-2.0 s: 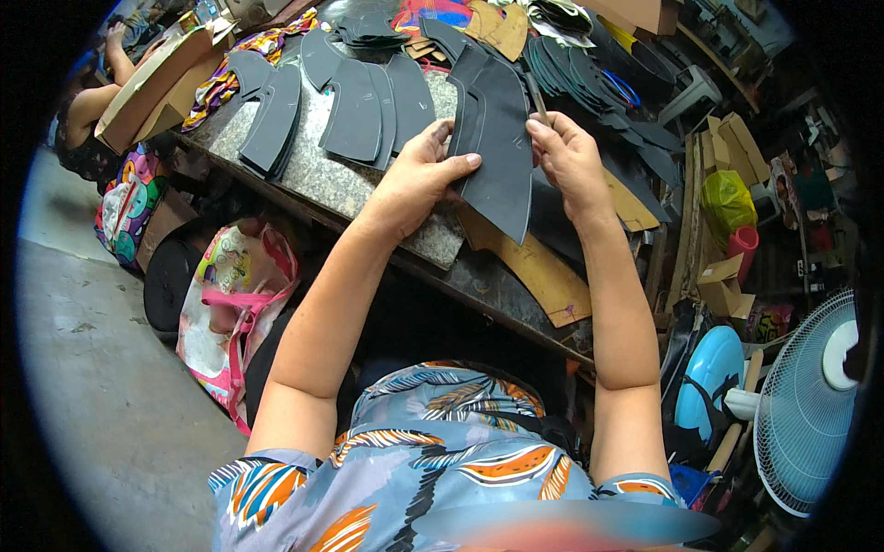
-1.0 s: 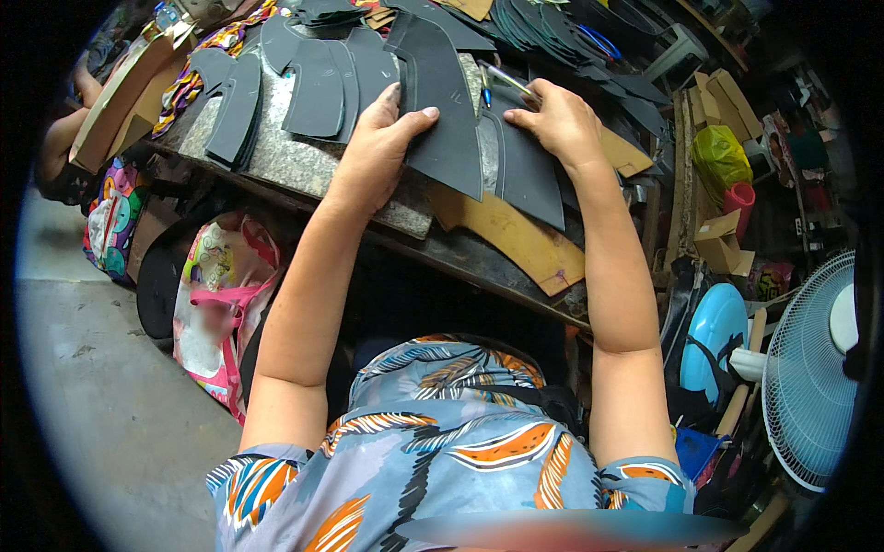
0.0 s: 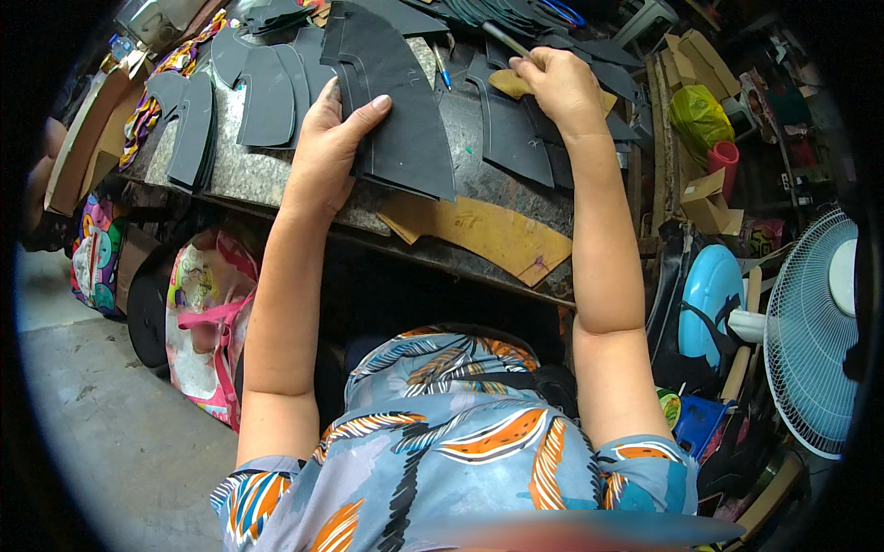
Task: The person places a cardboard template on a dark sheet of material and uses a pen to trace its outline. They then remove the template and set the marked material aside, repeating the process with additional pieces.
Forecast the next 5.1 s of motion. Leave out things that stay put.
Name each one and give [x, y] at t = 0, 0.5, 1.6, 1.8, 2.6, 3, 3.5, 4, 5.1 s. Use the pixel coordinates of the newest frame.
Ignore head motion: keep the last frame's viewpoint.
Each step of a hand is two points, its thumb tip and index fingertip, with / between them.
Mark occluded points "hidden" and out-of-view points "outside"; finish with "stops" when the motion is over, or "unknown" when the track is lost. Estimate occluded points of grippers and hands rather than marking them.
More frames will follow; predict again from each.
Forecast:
pen with black cap: [508, 41] [493, 60] [500, 7] [465, 28] [431, 36] [417, 40] [566, 29] [557, 120] [566, 136]
stack of marked dark curved pieces: [394, 103] [392, 101] [407, 107] [396, 103] [433, 79] [402, 85] [394, 84] stops
dark curved piece: [512, 130] [513, 130] [416, 108] [403, 104] hidden hidden hidden hidden hidden
dark curved piece: hidden hidden hidden hidden hidden hidden [554, 110] [554, 110] [528, 129]
left hand: [387, 94]/[380, 73] [385, 96]/[379, 75] [411, 106]/[391, 73] [394, 99]/[383, 71] [361, 84]/[328, 73] [378, 91]/[346, 60] [389, 96]/[356, 53] [391, 96]/[392, 71] [384, 94]/[391, 74]
right hand: [509, 62]/[526, 71] [489, 81]/[515, 62] [473, 35]/[467, 30] [459, 53]/[444, 63] [443, 72]/[438, 66] [425, 55]/[433, 50] [563, 42]/[556, 37] [579, 135]/[570, 116] [558, 159]/[574, 144]

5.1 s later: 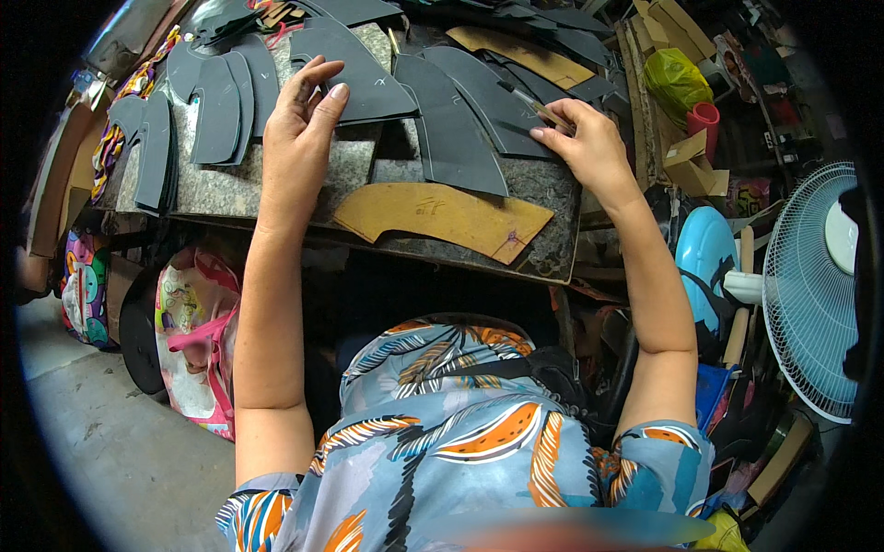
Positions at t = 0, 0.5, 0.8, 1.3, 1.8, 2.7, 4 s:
pen with black cap: [537, 108] [572, 28] [408, 34] [469, 150] [555, 32] [436, 29] [555, 70]
dark curved piece: [450, 131] [450, 131] [450, 131] [451, 119] [425, 53] [340, 76] hidden
dark curved piece: [496, 103] [483, 39] [352, 66] [352, 71] [352, 71] hidden hidden
curved tan cardboard template: [525, 54] [525, 54] [525, 54] [525, 54] [525, 54] [525, 54] [493, 59]
left hand: [337, 86]/[343, 65] [327, 91]/[312, 57] [342, 109]/[327, 52] [374, 111]/[360, 63] [329, 86]/[305, 56] [352, 80]/[301, 50] [350, 90]/[309, 53]
right hand: [531, 132]/[546, 115] [538, 57]/[535, 40] [403, 67]/[401, 61] [482, 174]/[489, 134] [515, 87]/[514, 37] [437, 61]/[436, 45] [549, 99]/[559, 72]

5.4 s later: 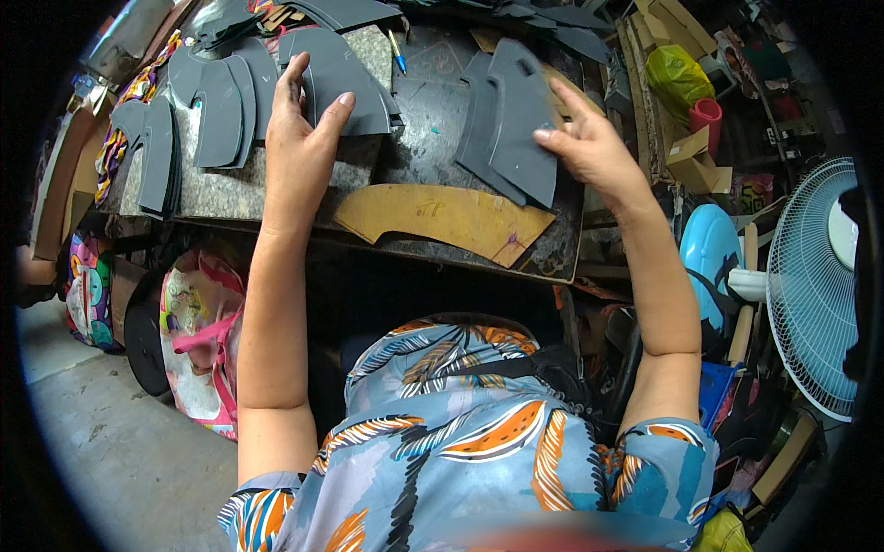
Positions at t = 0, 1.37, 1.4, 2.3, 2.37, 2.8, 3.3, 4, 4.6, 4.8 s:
pen with black cap: hidden [489, 108] [494, 105] [463, 66] [464, 66] [467, 67] [462, 61] [471, 64] stops
stack of marked dark curved pieces: [345, 83] [345, 83] [345, 83] [345, 83] [345, 83] [345, 83] [309, 62] [277, 53] stops
small stack of dark curved pieces: [512, 124] [466, 98] [468, 95] [456, 96] stops
stack of wide dark curved pieces: [224, 113] [224, 113] [224, 113] [224, 113] [224, 113] [224, 113] [224, 113] [224, 113] [198, 90] [202, 90]
left hand: [349, 94]/[307, 55] [360, 100]/[316, 57] [359, 100]/[316, 57] [353, 101]/[310, 59] [351, 103]/[310, 60] [407, 142]/[391, 68] [363, 117]/[360, 75] [355, 94]/[332, 39] [269, 87]/[219, 90] [261, 100]/[222, 92]
right hand: [533, 130]/[550, 81] [493, 143]/[508, 76] [493, 140]/[510, 77] [473, 82]/[473, 59] stops

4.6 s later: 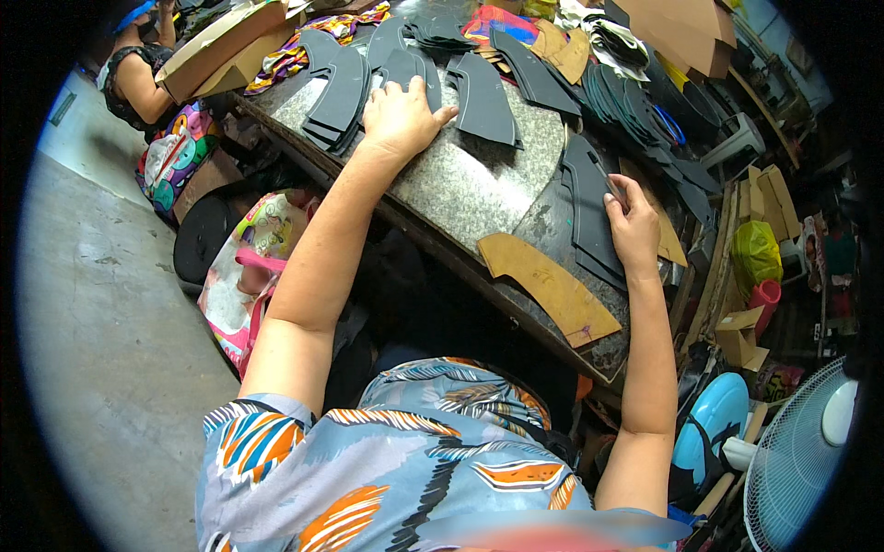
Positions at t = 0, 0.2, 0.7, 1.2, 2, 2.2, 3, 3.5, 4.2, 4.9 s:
pen with black cap: [609, 182] [610, 186] [612, 187] [618, 178] [609, 181] [651, 188] [680, 159] [681, 118] [700, 146] [661, 132]
stack of wide dark curved pieces: [402, 72] [404, 73] [419, 99] stops
dark green-backed curved pieces: hidden hidden hidden hidden [697, 203] [697, 203] [685, 180] [674, 139] [555, 148] [549, 149]
bunch of short dark curved pieces: hidden hidden hidden hidden [704, 181] [704, 181] hidden hidden [689, 198] [709, 192]
left hand: [456, 109]/[413, 83] [443, 115]/[413, 86] [434, 94]/[411, 53] [360, 115]/[343, 83] [531, 170]/[569, 155] [552, 183]/[578, 169] [546, 154]/[546, 148] [559, 175]/[562, 153] [540, 153]/[538, 99] [545, 149]/[537, 97]
right hand: [609, 195]/[612, 177] [608, 196]/[612, 178] [609, 195]/[614, 178] [612, 192]/[619, 174] [607, 193]/[611, 176] [644, 196]/[648, 185] [681, 174]/[683, 162] [690, 141]/[691, 136] [693, 161]/[700, 156] [719, 206]/[722, 200]

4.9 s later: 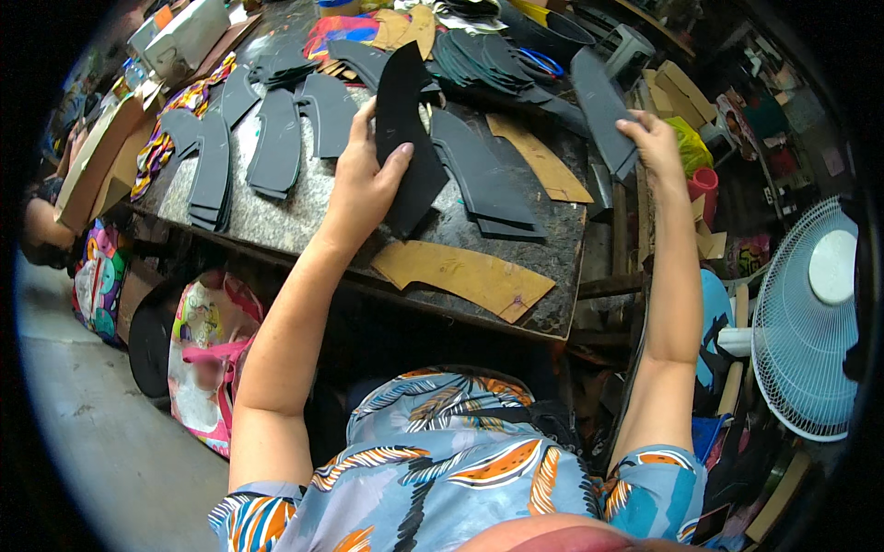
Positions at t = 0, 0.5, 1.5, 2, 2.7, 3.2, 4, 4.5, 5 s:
pen with black cap: [529, 72] [474, 80] [487, 95] [471, 98] [446, 132] [450, 128] [451, 124] [458, 126] [453, 119]
dark green-backed curved pieces: [406, 141] [407, 161] [402, 165] [399, 160] [412, 139] [415, 126] [163, 162] [166, 158] [190, 164]
bunch of short dark curved pieces: [604, 110] [419, 107] [425, 120] [428, 123] [420, 120] [423, 106] [161, 158] [164, 154] [188, 157]
left hand: [408, 140]/[382, 92] [392, 132]/[379, 109] [388, 137]/[383, 115] [395, 144]/[383, 113] [416, 156]/[400, 101] [421, 163]/[399, 101] [162, 158]/[162, 155] [166, 155]/[166, 151] [184, 161]/[192, 160]
right hand: [618, 121]/[619, 114] [444, 113]/[439, 105] [456, 122]/[451, 116] [444, 131]/[443, 120] [434, 151]/[434, 140] [437, 147]/[438, 138] [443, 145]/[439, 131] stops

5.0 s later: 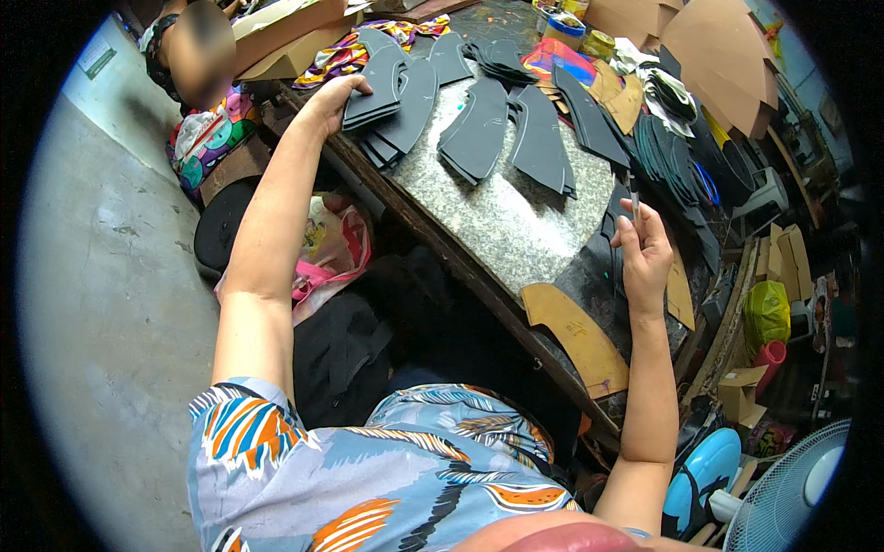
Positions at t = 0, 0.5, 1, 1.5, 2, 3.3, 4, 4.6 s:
pen with black cap: [634, 203] [635, 205] [632, 203] [627, 201] [629, 199] [638, 200] [663, 194] [661, 191]
pointed dark curved pieces: [590, 119] [590, 119] [590, 119] [590, 119] [590, 119] [578, 95] [633, 213] [623, 214]
dark green-backed piece: hidden hidden hidden hidden hidden hidden [617, 201] [605, 121]
left hand: [369, 85]/[375, 89] [367, 90]/[369, 88] [359, 103]/[348, 93] [529, 122]/[545, 99] [524, 80]/[536, 62] [593, 133]/[589, 127] [604, 232]/[623, 217] [576, 140]/[585, 117]
right hand: [621, 218]/[621, 204] [620, 218]/[622, 203] [619, 216]/[622, 202] [617, 215]/[619, 202] [616, 215]/[619, 206] [625, 212]/[624, 201] [668, 202]/[636, 186] [633, 216]/[637, 186]

